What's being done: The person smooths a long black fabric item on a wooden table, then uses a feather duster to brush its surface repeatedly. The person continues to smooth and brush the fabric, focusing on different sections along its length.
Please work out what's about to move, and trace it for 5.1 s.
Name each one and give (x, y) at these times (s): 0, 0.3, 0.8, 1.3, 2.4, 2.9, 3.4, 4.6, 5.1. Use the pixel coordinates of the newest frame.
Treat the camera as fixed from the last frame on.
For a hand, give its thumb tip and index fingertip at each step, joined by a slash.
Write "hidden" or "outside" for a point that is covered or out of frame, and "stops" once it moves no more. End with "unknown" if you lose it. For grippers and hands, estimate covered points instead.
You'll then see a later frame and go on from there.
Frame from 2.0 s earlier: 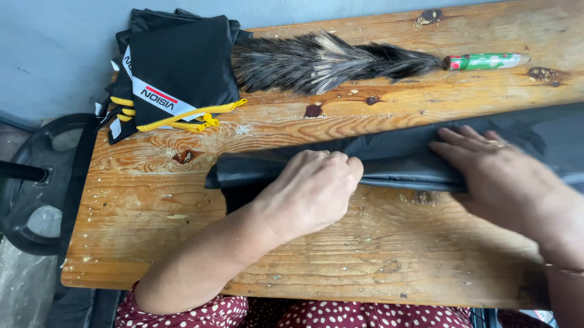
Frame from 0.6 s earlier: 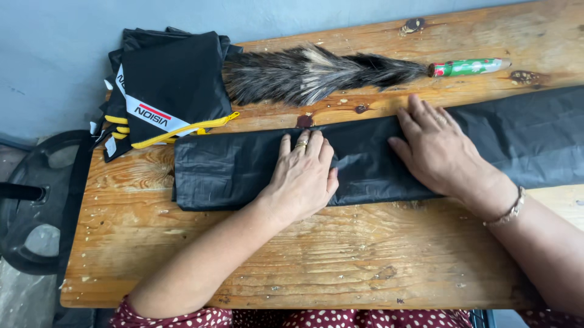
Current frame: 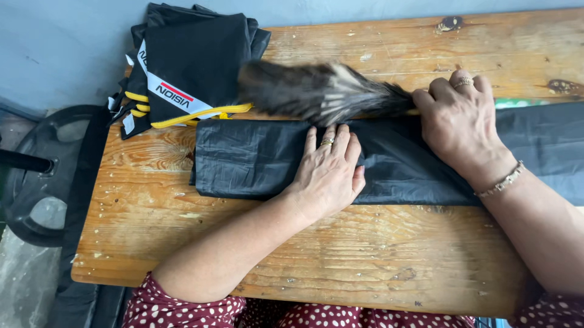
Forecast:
long black folded fabric with yellow stripe: (424, 159) (411, 162) (438, 165) (455, 152) (457, 149) (475, 142) (409, 168) (394, 175) (380, 173)
feather duster with green floral handle: (388, 100) (380, 124) (454, 148) (374, 169) (418, 136) (429, 130) (491, 144) (426, 163) (520, 140)
left hand: (362, 171)/(354, 135) (364, 169)/(352, 135) (361, 172)/(351, 127) (355, 177)/(336, 148) (352, 174)/(335, 126) (383, 159)/(376, 112) (318, 184)/(313, 141) (388, 170)/(378, 132) (363, 176)/(361, 133)
right hand: (427, 104)/(427, 104) (441, 136)/(388, 109) (478, 194)/(455, 151) (391, 206)/(375, 163) (425, 172)/(416, 136) (435, 169)/(426, 131) (490, 174)/(488, 138) (421, 190)/(415, 154) (515, 169)/(510, 129)

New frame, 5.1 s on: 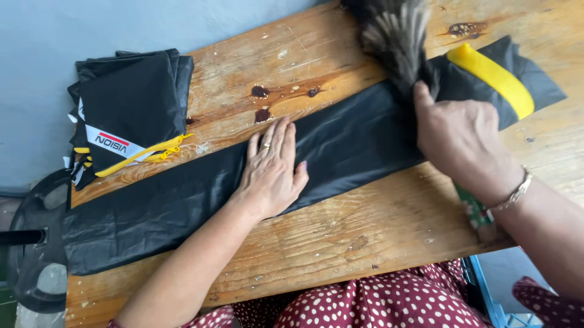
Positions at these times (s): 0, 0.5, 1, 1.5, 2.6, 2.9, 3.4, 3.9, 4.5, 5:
long black folded fabric with yellow stripe: (319, 157) (319, 154) (312, 157) (304, 162) (282, 163) (281, 165) (279, 166) (273, 162) (294, 156) (354, 131)
feather duster with green floral handle: (420, 91) (384, 116) (356, 132) (439, 86) (348, 134) (412, 93) (340, 145) (445, 76) (369, 106) (323, 145)
left hand: (305, 164)/(292, 125) (318, 151)/(306, 110) (317, 151)/(308, 112) (310, 153)/(300, 116) (323, 153)/(309, 115) (323, 155)/(311, 115) (319, 154)/(294, 109) (292, 145)/(270, 115) (276, 142)/(255, 112) (286, 148)/(266, 119)
right hand: (434, 118)/(421, 83) (402, 149)/(386, 116) (379, 168)/(356, 129) (454, 109)/(445, 90) (368, 163)/(349, 129) (427, 117)/(416, 92) (358, 175)/(339, 141) (443, 104)/(437, 80) (385, 133)/(373, 107) (347, 173)/(323, 138)

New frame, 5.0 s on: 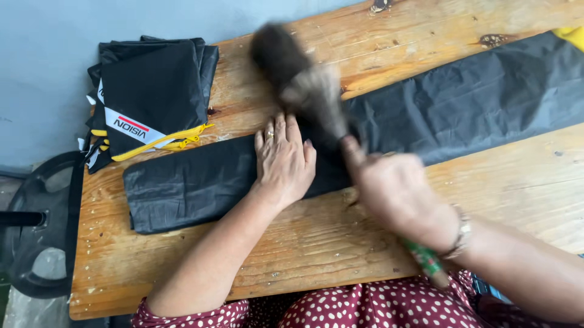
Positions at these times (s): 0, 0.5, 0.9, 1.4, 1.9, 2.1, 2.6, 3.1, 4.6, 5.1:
long black folded fabric with yellow stripe: (379, 132) (379, 133) (375, 134) (375, 135) (390, 131) (406, 124) (407, 119) (417, 118) (407, 128) (408, 120)
feather duster with green floral handle: (347, 144) (464, 83) (311, 159) (396, 100) (408, 101) (435, 92) (381, 117) (306, 144) (416, 94) (291, 141)
left hand: (307, 144)/(290, 113) (310, 145)/(287, 112) (280, 130)/(255, 101) (292, 130)/(268, 103) (309, 137)/(286, 113) (295, 139)/(288, 112) (289, 124)/(260, 101) (289, 125)/(256, 97) (243, 101)/(241, 88) (249, 113)/(235, 94)
right hand: (369, 174)/(347, 137) (475, 107)/(464, 83) (323, 187)/(311, 154) (405, 125)/(395, 99) (415, 122)/(409, 97) (443, 118)/(434, 94) (394, 147)/(382, 113) (316, 164)/(304, 138) (419, 111)/(419, 96) (304, 158)/(294, 136)

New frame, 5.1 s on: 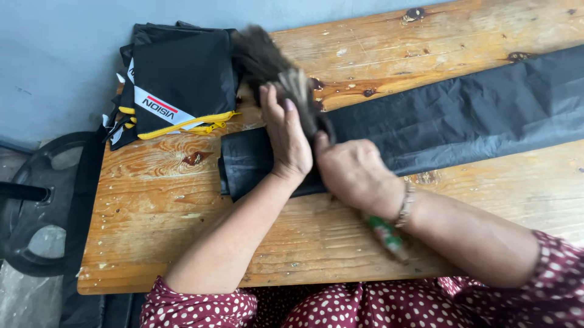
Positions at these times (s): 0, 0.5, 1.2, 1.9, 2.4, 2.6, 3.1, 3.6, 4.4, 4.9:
long black folded fabric with yellow stripe: (443, 124) (451, 126) (444, 147) (450, 151) (450, 130) (470, 141) (466, 149) (468, 159) (454, 146) (468, 144)
feather duster with green floral handle: (319, 137) (501, 92) (406, 73) (400, 76) (400, 76) (400, 76) (400, 76) (400, 76) (425, 146) (431, 156)
left hand: (286, 103)/(271, 85) (347, 136)/(323, 112) (354, 180)/(329, 140) (351, 178)/(335, 164) (336, 138)/(339, 160) (305, 165)/(332, 150) (345, 183)/(360, 154) (382, 187)/(367, 129) (387, 200)/(371, 141) (367, 190)/(382, 154)
right hand: (332, 154)/(323, 131) (506, 121)/(507, 117) (440, 69)/(417, 59) (428, 153)/(404, 110) (533, 117)/(517, 113) (489, 151)/(472, 155) (466, 190)/(448, 151) (424, 97)/(412, 64) (436, 162)/(417, 138) (433, 167)/(428, 165)

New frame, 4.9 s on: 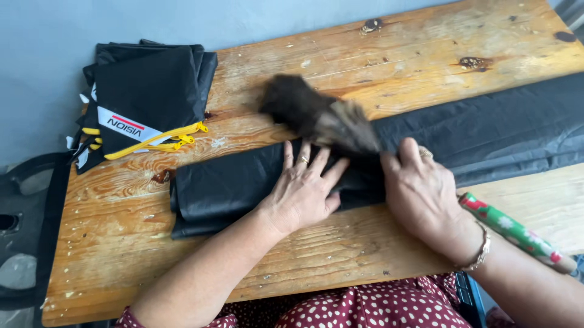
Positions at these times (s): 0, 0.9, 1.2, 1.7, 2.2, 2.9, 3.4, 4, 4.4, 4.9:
long black folded fabric with yellow stripe: (424, 146) (397, 133) (403, 125) (397, 129) (401, 127) (394, 136) (390, 133) (383, 141) (364, 149) (342, 151)
feather duster with green floral handle: (392, 159) (418, 121) (359, 158) (435, 112) (375, 154) (412, 146) (365, 167) (371, 164) (423, 141) (437, 153)
left hand: (336, 197)/(347, 160) (335, 182)/(305, 136) (331, 185)/(303, 139) (329, 178)/(298, 134) (327, 180)/(298, 135) (322, 182)/(303, 134) (299, 185)/(311, 148) (338, 173)/(313, 131) (301, 158)/(276, 147) (313, 155)/(301, 121)
right hand: (395, 170)/(391, 168) (427, 134)/(421, 131) (363, 171)/(355, 164) (439, 121)/(439, 121) (383, 160)/(371, 142) (420, 158)/(408, 138) (380, 187)/(361, 157) (387, 187)/(370, 151) (426, 155)/(419, 130) (454, 175)/(434, 138)

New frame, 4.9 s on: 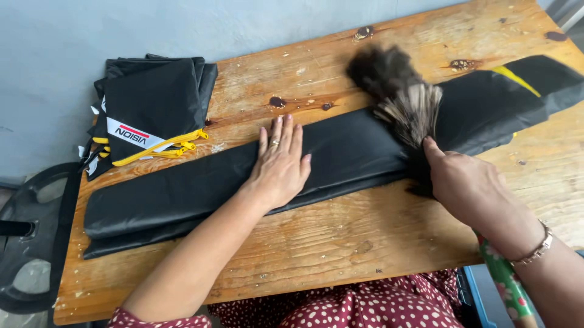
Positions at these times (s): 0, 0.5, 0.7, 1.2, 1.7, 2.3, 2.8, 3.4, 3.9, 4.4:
long black folded fabric with yellow stripe: (338, 153) (334, 153) (327, 155) (325, 154) (322, 158) (318, 160) (313, 158) (310, 162) (312, 162) (324, 158)
feather duster with green floral handle: (431, 153) (421, 153) (447, 141) (454, 140) (382, 156) (366, 158) (419, 133) (446, 114) (433, 122) (349, 159)
left hand: (310, 157)/(298, 125) (329, 149)/(315, 115) (319, 154)/(307, 121) (344, 146)/(328, 111) (341, 150)/(327, 114) (341, 152)/(325, 132) (343, 149)/(326, 112) (344, 150)/(324, 113) (345, 148)/(306, 116) (320, 145)/(292, 118)
right hand: (448, 175)/(428, 138) (431, 169)/(417, 140) (458, 162)/(443, 130) (460, 157)/(450, 128) (394, 174)/(384, 141) (378, 175)/(362, 146) (424, 138)/(415, 131) (450, 130)/(447, 119) (438, 137)/(432, 117) (365, 178)/(349, 147)

